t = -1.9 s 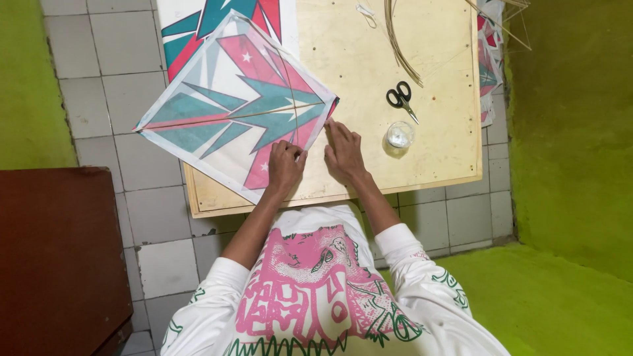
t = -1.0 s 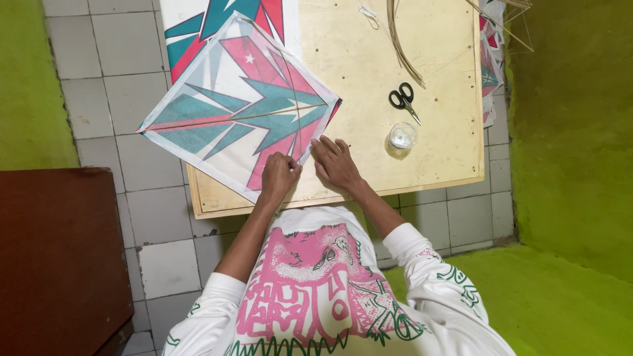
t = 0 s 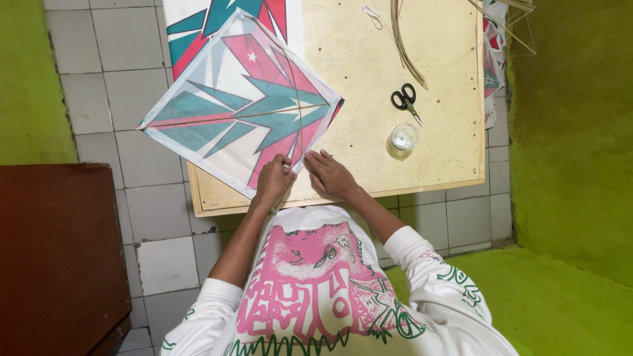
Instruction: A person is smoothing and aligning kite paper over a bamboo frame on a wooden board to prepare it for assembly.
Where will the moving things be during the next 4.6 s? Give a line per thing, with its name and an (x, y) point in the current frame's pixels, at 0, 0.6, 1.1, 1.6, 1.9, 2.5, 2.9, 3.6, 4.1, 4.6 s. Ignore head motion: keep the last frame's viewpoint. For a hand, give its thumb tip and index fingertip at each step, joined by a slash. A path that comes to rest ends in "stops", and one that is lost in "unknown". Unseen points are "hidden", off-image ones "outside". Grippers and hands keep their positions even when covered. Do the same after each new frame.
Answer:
teal and pink paper kite with bamboo frame: (249, 114) (243, 107) (237, 110) (232, 116) stops
left hand: (293, 177)/(290, 165) (301, 160)/(293, 147) (305, 159)/(296, 146) (302, 155)/(298, 142) (301, 175)/(306, 163) (306, 177)/(313, 162) (306, 176)/(310, 170) stops
right hand: (309, 174)/(304, 154) (313, 160)/(308, 137) (317, 164)/(308, 142) (318, 161)/(306, 140) (313, 159)/(311, 139) (314, 172)/(316, 154) (312, 181)/(317, 163) (311, 179)/(316, 164) (315, 177)/(318, 158) (314, 177)/(316, 156)

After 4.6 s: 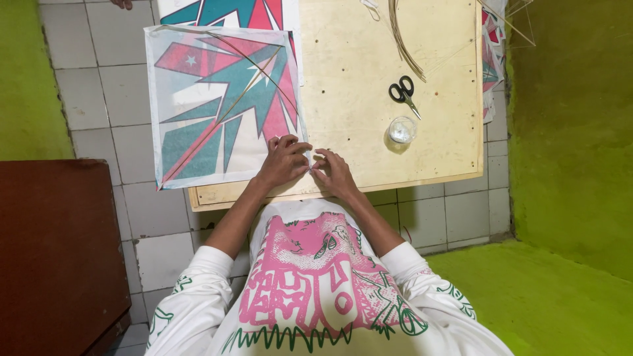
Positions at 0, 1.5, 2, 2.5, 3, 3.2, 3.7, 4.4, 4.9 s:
left hand: (306, 168)/(305, 166) (303, 166)/(308, 161) (301, 162)/(310, 157) (302, 162)/(306, 157) (316, 146)/(316, 145) (319, 144)/(320, 142) (320, 152)/(322, 142) (316, 153)/(324, 143) (312, 157)/(324, 143)
right hand: (312, 172)/(314, 150) (313, 177)/(314, 162) (306, 182)/(305, 167) (391, 137)/(404, 129) (392, 139)/(401, 140) (393, 137)/(409, 130) (327, 170)/(329, 153) (318, 172)/(321, 156) (320, 172)/(325, 157)

